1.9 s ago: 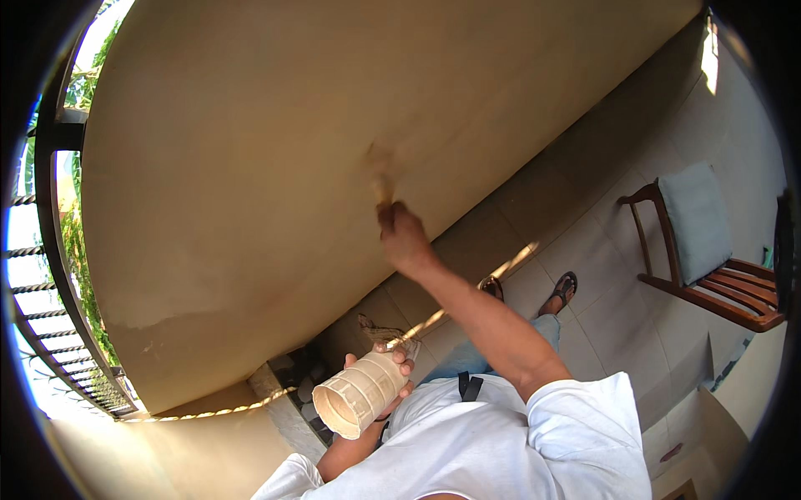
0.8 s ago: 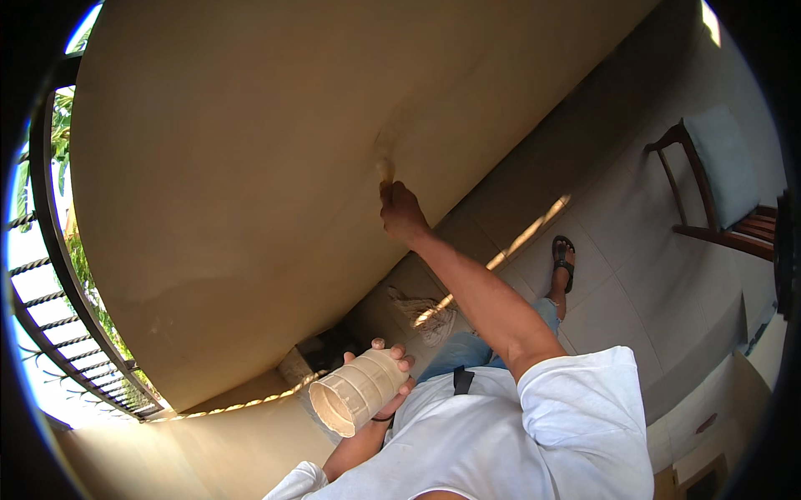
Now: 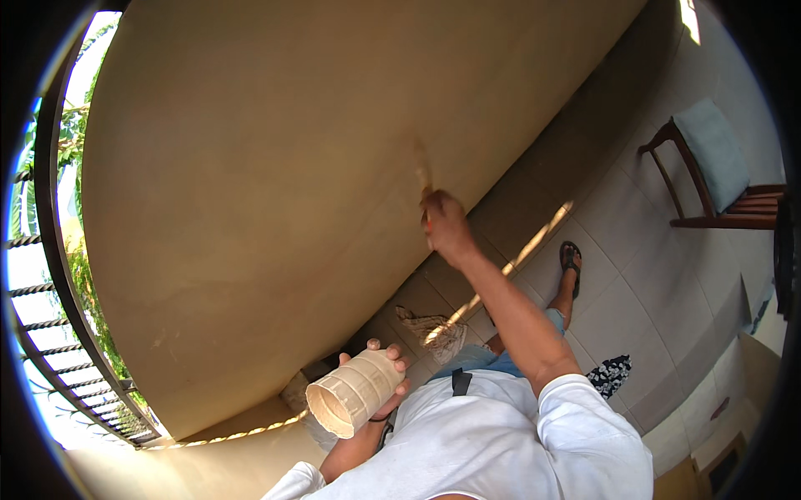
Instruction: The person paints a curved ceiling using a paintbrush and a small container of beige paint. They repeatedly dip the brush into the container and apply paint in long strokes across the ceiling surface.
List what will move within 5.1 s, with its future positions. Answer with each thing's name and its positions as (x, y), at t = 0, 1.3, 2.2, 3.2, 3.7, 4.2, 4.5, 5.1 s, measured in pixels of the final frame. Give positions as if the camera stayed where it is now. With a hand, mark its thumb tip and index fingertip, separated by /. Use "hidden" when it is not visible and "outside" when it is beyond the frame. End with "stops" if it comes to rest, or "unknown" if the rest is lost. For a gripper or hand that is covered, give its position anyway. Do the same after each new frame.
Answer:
paintbrush with orange-tipped wooden handle: (427, 185) (521, 19) (442, 146) (575, 1) (497, 111) (459, 128) outside (589, 8)
small beige plastic paint container: (353, 394) (374, 374) (423, 347) (469, 341) (474, 333) (472, 329) (471, 333) (483, 335)
left hand: (338, 357)/(368, 348) (359, 337)/(394, 326) (402, 304)/(447, 287) (442, 299)/(486, 279) (446, 291)/(488, 270) (444, 290)/(488, 270) (443, 294)/(485, 276) (456, 297)/(495, 279)
right hand: (424, 193)/(420, 207) (512, 32)/(504, 48) (449, 137)/(457, 156) (567, 3)/(563, 17) (499, 116)/(499, 137) (464, 132)/(474, 153) outside/(556, 13) (580, 13)/(572, 26)

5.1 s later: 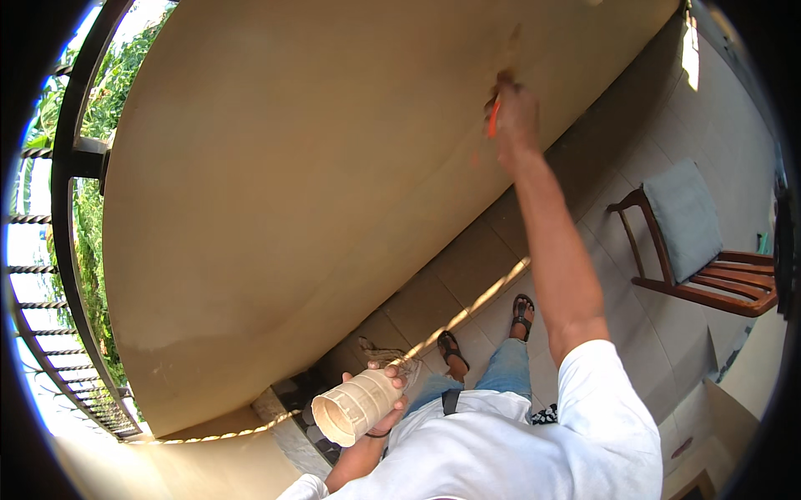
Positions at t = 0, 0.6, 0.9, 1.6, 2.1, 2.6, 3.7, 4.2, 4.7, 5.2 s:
paintbrush with orange-tipped wooden handle: (506, 72) (492, 171) (482, 66) (414, 116) (455, 71) (452, 70) (529, 68) (468, 123) (391, 225) (346, 247)
small beige plastic paint container: (355, 407) (355, 401) (356, 405) (359, 406) (360, 407) (371, 404) (383, 401) (389, 397) (394, 392) (377, 398)
left hand: (342, 375)/(370, 367) (342, 372)/(367, 365) (343, 374)/(368, 368) (346, 373)/(373, 368) (348, 372)/(377, 366) (358, 371)/(387, 364) (368, 369)/(399, 360) (373, 364)/(405, 355) (378, 361)/(408, 350) (365, 369)/(392, 360)
right hand: (491, 82)/(482, 101) (483, 187)/(485, 194) (469, 88)/(466, 98) (407, 139)/(412, 156) (442, 93)/(441, 111) (452, 106)/(464, 110) (515, 81)/(509, 95) (467, 142)/(470, 163) (401, 220)/(411, 234) (359, 239)/(372, 251)

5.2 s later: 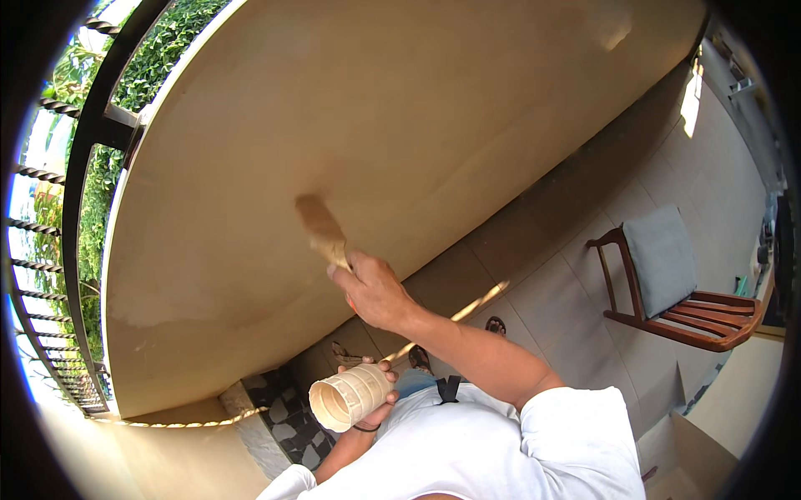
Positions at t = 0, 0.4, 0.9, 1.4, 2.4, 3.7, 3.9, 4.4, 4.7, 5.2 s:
paintbrush with orange-tipped wooden handle: (334, 249) (419, 111) (453, 100) (455, 105) (339, 312) (326, 277) (370, 317) (536, 314) (529, 289) hidden
small beige plastic paint container: (349, 397) (345, 399) (346, 393) (348, 391) (329, 401) (306, 402) (306, 389) (299, 383) (300, 395) (284, 440)
left hand: (340, 369)/(367, 362) (336, 371)/(362, 364) (333, 366)/(358, 358) (336, 365)/(359, 357) (319, 374)/(344, 367) (298, 379)/(317, 376) (299, 368)/(317, 365) (298, 348)/(326, 358) (296, 352)/(330, 369) (261, 380)/(316, 399)
right hand: (347, 243)/(358, 255) (412, 126)/(418, 145) (430, 114)/(429, 140) (432, 130)/(431, 155) (344, 319)/(351, 320) (327, 289)/(336, 294) (368, 330)/(379, 329) (517, 327)/(512, 339) (518, 307)/(499, 317) unknown

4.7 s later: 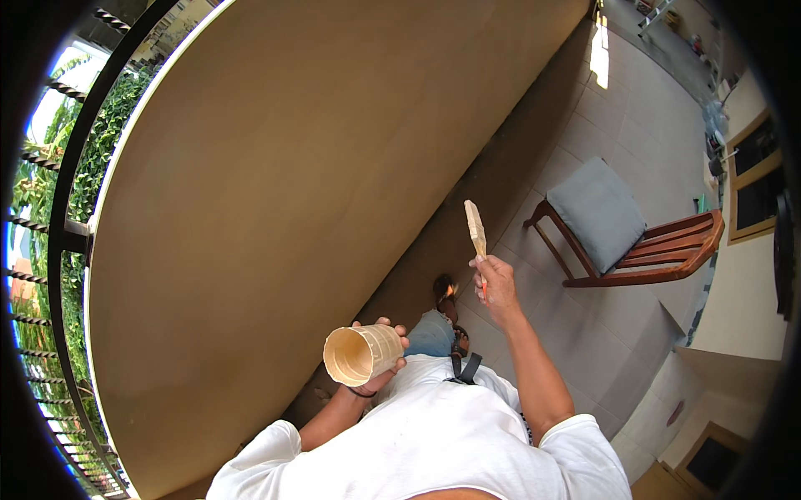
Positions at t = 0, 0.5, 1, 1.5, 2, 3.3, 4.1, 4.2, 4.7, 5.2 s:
paintbrush with orange-tipped wooden handle: (479, 244) (485, 72) (388, 166) (361, 159) (381, 125) (644, 184) (554, 62) outside hidden hidden
small beige plastic paint container: (362, 352) (374, 346) (438, 447) (447, 447) (445, 438) (438, 393) (453, 394) (456, 396) (449, 388) (429, 381)
left hand: (352, 324)/(380, 322) (353, 311)/(391, 300) (393, 406)/(442, 374) (398, 415)/(442, 376) (393, 405)/(437, 367) (407, 378)/(456, 319) (409, 378)/(440, 335) (409, 379)/(439, 337) (399, 369)/(427, 330) (381, 359)/(408, 316)
right hand: (477, 255)/(470, 267) (496, 79)/(484, 100) (411, 166)/(430, 190) (371, 172)/(395, 177) (394, 143)/(416, 154) (673, 270)/(626, 212) (574, 38)/(567, 44) outside unknown

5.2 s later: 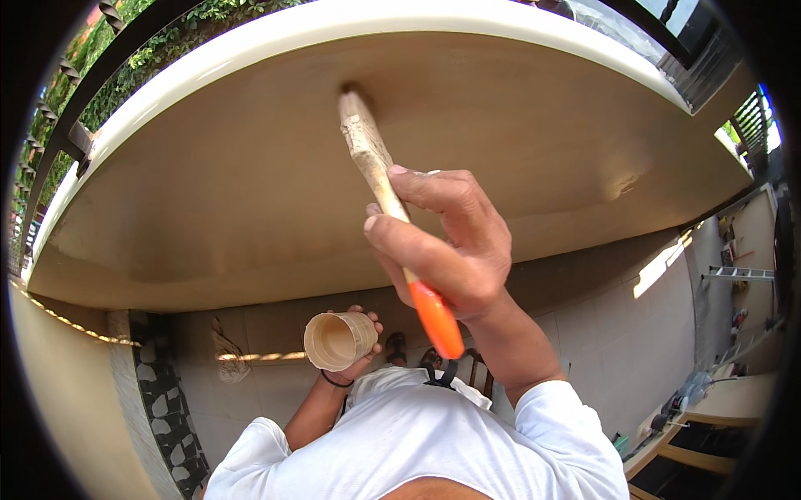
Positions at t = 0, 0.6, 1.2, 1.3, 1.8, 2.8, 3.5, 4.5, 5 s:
paintbrush with orange-tipped wooden handle: (379, 179) (425, 172) (374, 265) (400, 237) (497, 200) (500, 322) (512, 346) (526, 303) (523, 315)
small beige plastic paint container: (338, 340) (341, 343) (335, 346) (333, 348) (321, 344) (332, 327) (389, 340) (404, 345) (416, 333)
left hand: (328, 313)/(357, 309) (328, 314)/(356, 311) (324, 318)/(353, 316) (320, 319)/(350, 317) (316, 316)/(344, 314) (336, 299)/(362, 308) (385, 312)/(404, 322) (391, 329)/(418, 326) (393, 322)/(419, 314)
right hand: (394, 209)/(392, 207) (440, 211)/(430, 199) (391, 280)/(388, 276) (417, 262)/(415, 256) (490, 226)/(491, 218) (503, 325)/(508, 325) (521, 355)/(526, 353) (542, 309)/(540, 304) (540, 321)/(539, 311)

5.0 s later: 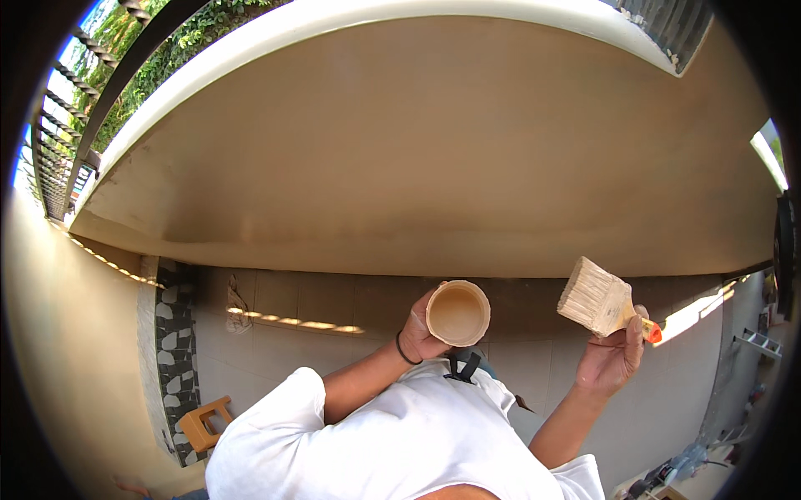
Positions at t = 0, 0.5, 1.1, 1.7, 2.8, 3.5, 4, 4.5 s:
paintbrush with orange-tipped wooden handle: (617, 311) (425, 359) (370, 340) (381, 324) (379, 334) (431, 311) (451, 294) (660, 251)
small beige plastic paint container: (457, 314) (392, 325) (384, 327) (390, 322) (388, 317) (385, 307) (387, 287) (432, 296)
left hand: (430, 291)/(467, 289) (366, 298)/(388, 300) (355, 297)/(377, 299) (360, 292)/(381, 295) (362, 289)/(386, 293) (360, 282)/(386, 283) (375, 271)/(405, 273) (423, 276)/(455, 276)
right hand: (639, 325)/(638, 309) (431, 369)/(451, 366) (364, 338)/(367, 329) (375, 325)/(380, 315) (377, 333)/(383, 330) (451, 308)/(448, 306) (470, 297)/(468, 289) (664, 265)/(667, 253)

